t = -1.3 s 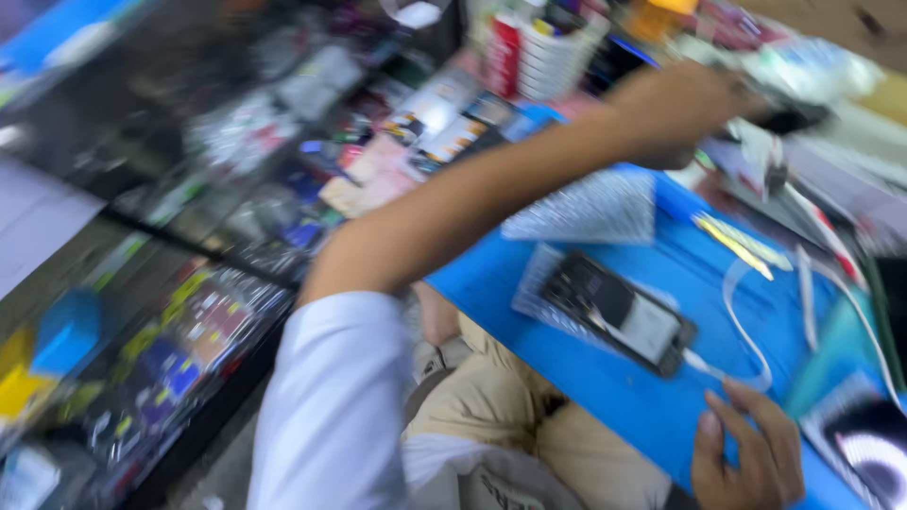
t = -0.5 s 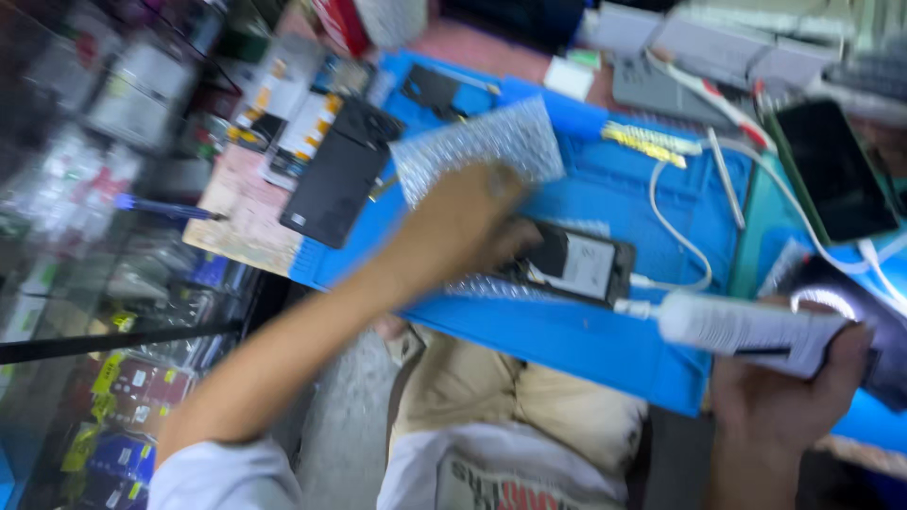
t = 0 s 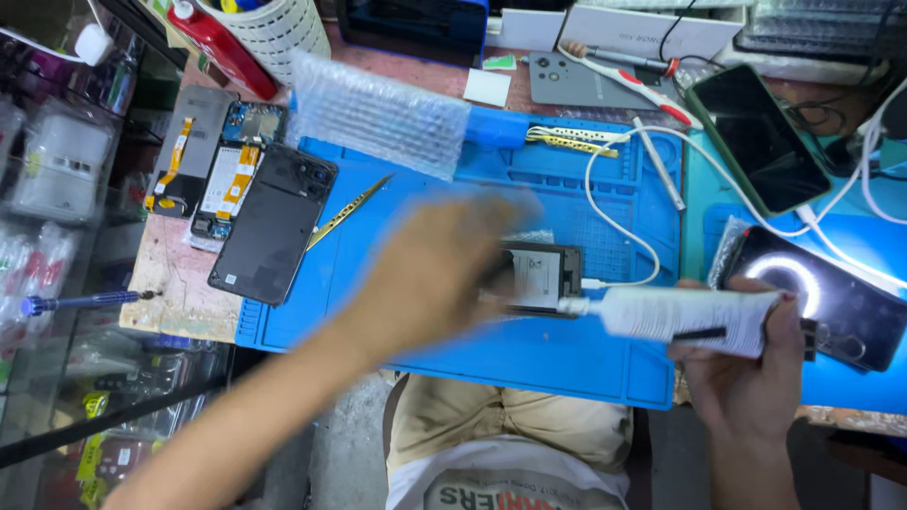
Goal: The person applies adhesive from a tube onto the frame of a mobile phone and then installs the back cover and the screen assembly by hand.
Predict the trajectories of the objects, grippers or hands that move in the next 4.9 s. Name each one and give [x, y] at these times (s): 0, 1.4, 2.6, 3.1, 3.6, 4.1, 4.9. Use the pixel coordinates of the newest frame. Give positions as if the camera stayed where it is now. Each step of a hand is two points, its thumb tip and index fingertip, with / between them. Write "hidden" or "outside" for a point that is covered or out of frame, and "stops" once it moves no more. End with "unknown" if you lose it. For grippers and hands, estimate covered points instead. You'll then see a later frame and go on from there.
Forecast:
white glue tube with binder clip: [687, 320] [530, 189] [517, 194] [523, 196] [530, 197] [544, 201] [568, 203]
left hand: [503, 299]/[525, 214] [444, 304]/[431, 259] stops
right hand: [798, 314]/[743, 298] [571, 139]/[538, 156] [549, 150]/[531, 158] [555, 153]/[541, 160] [564, 154]/[548, 165] [578, 160]/[560, 169] [606, 160]/[584, 172]

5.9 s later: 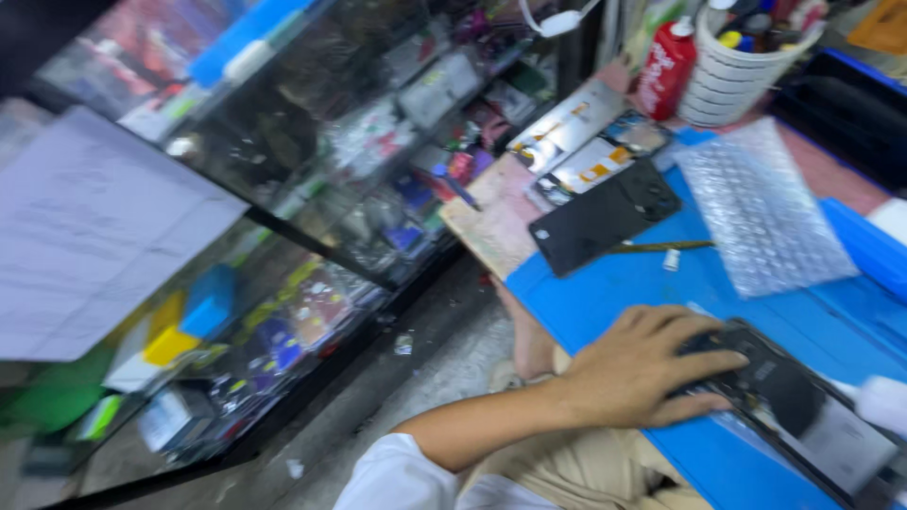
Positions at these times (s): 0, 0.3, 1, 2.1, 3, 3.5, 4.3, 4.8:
white glue tube with binder clip: [882, 405] outside outside outside outside outside outside outside
left hand: [715, 401]/[729, 354] [697, 393]/[712, 346] [688, 401]/[704, 353] unknown
right hand: [869, 219]/[814, 229] outside outside outside outside outside outside outside

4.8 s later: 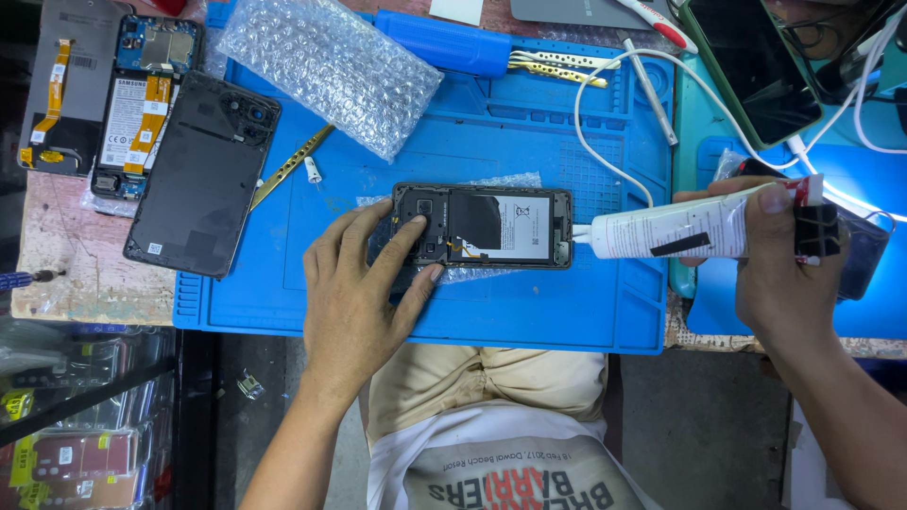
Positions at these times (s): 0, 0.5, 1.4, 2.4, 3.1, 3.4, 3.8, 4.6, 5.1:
white glue tube with binder clip: [689, 228] [586, 206] [520, 200] [517, 233] [528, 253] [538, 256] [544, 259] [581, 263] [605, 266]
left hand: [438, 274]/[418, 222] [432, 283]/[300, 189] [431, 283]/[300, 193] [421, 282]/[302, 186] [420, 283]/[311, 185] [421, 281]/[314, 184] [422, 282]/[317, 184] stops
right hand: [769, 191]/[721, 198] [662, 166]/[614, 165] [573, 157]/[548, 162] [563, 195]/[543, 193] [574, 219]/[554, 217] [583, 225]/[565, 223] [591, 227]/[571, 226] [632, 234]/[610, 230] [660, 238]/[635, 236]

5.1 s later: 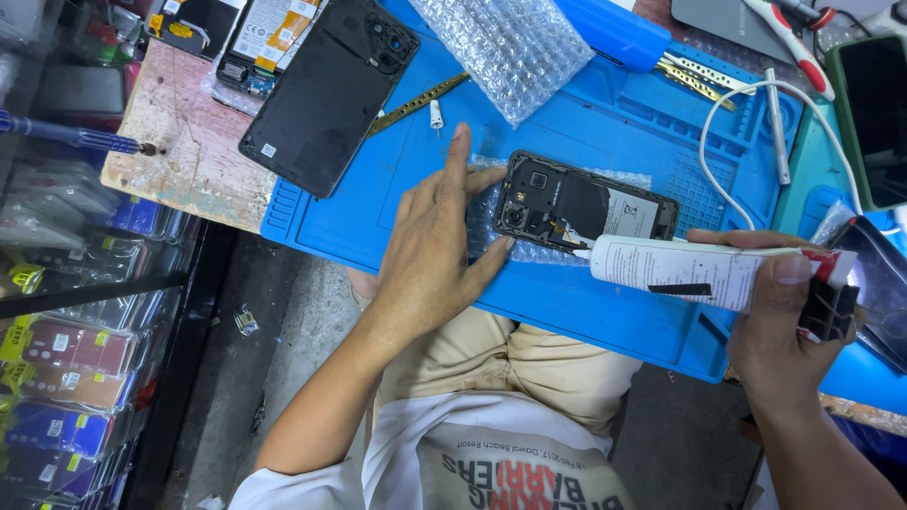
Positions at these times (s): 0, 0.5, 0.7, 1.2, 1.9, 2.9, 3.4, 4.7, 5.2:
white glue tube with binder clip: [700, 275] [733, 276] [744, 277] [761, 287] [757, 289] [795, 304] [843, 266] [823, 73] [892, 57]
small white glue cap: [435, 115] [435, 115] [435, 115] [435, 115] [435, 115] [435, 115] [435, 115] hidden [589, 83]
left hand: [508, 248]/[453, 128] [507, 244]/[452, 126] [506, 243]/[451, 125] [505, 242]/[452, 125] [504, 241]/[451, 127] [494, 243]/[453, 132] [495, 246]/[456, 133] [485, 124]/[491, 100] [615, 85]/[615, 78]
right hand: [781, 257]/[733, 254] [806, 268]/[757, 262] [817, 271]/[767, 264] [831, 284]/[781, 275] [828, 290]/[777, 284] [863, 317]/[816, 302] outside/[865, 266] [676, 115]/[668, 55] [690, 100]/[696, 34]

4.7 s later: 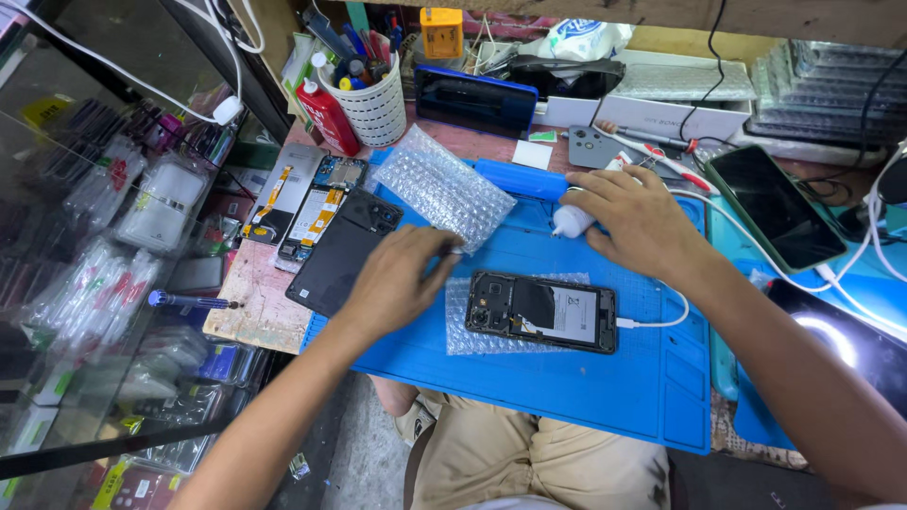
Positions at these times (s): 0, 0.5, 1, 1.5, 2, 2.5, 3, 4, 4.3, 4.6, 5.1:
black phone back cover: [340, 252] [340, 252] [340, 252] [340, 252] [340, 252] [340, 252] [340, 246] [422, 272] [369, 283] [393, 294] [428, 324]
left hand: [454, 258]/[456, 244] [538, 223]/[540, 219] [542, 228]/[543, 222] [542, 228]/[545, 222] [543, 228]/[547, 219] [554, 237]/[541, 201] [363, 277]/[314, 223] [427, 281]/[415, 255] [377, 278]/[376, 264] [402, 290]/[399, 271] [435, 335]/[428, 271]
right hand: [592, 234]/[567, 201] [593, 223]/[575, 188] [591, 226]/[575, 188] [590, 226]/[574, 188] [590, 226]/[574, 188] [589, 227]/[572, 188] [581, 240]/[609, 239] [474, 245]/[481, 245] [485, 188]/[476, 154] [458, 229]/[455, 210] [498, 247]/[497, 243]

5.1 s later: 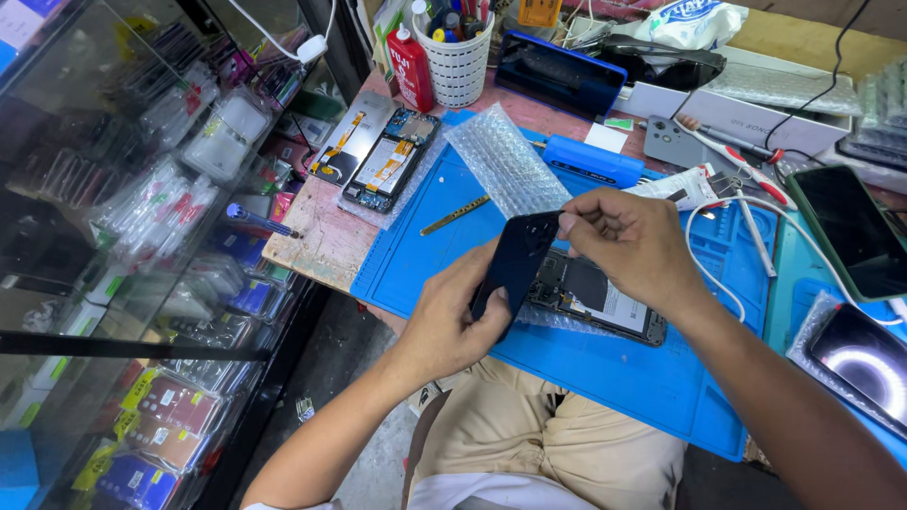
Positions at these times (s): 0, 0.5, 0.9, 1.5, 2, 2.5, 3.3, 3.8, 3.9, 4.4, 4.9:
black phone back cover: [514, 269] [480, 347] [472, 383] [463, 428] [481, 404] [427, 406] [430, 412] [435, 404] [439, 400] [448, 400] [453, 396]
left hand: [500, 291]/[507, 227] [476, 332]/[485, 297] [472, 364]/[491, 318] [473, 381]/[513, 402] [477, 395]/[498, 377] [407, 352]/[461, 338] [403, 375]/[465, 351] [397, 360]/[459, 337] [406, 356]/[466, 339] [432, 343]/[494, 356] [441, 345]/[497, 365]
right hand: [568, 222]/[566, 219] [546, 287]/[532, 284] [521, 320]/[514, 311] [507, 378]/[507, 358] [522, 380]/[527, 370] [547, 419]/[562, 418] [489, 360]/[485, 359] [486, 363]/[484, 346] [488, 374]/[478, 351] [502, 367]/[504, 347] [513, 364]/[503, 341]

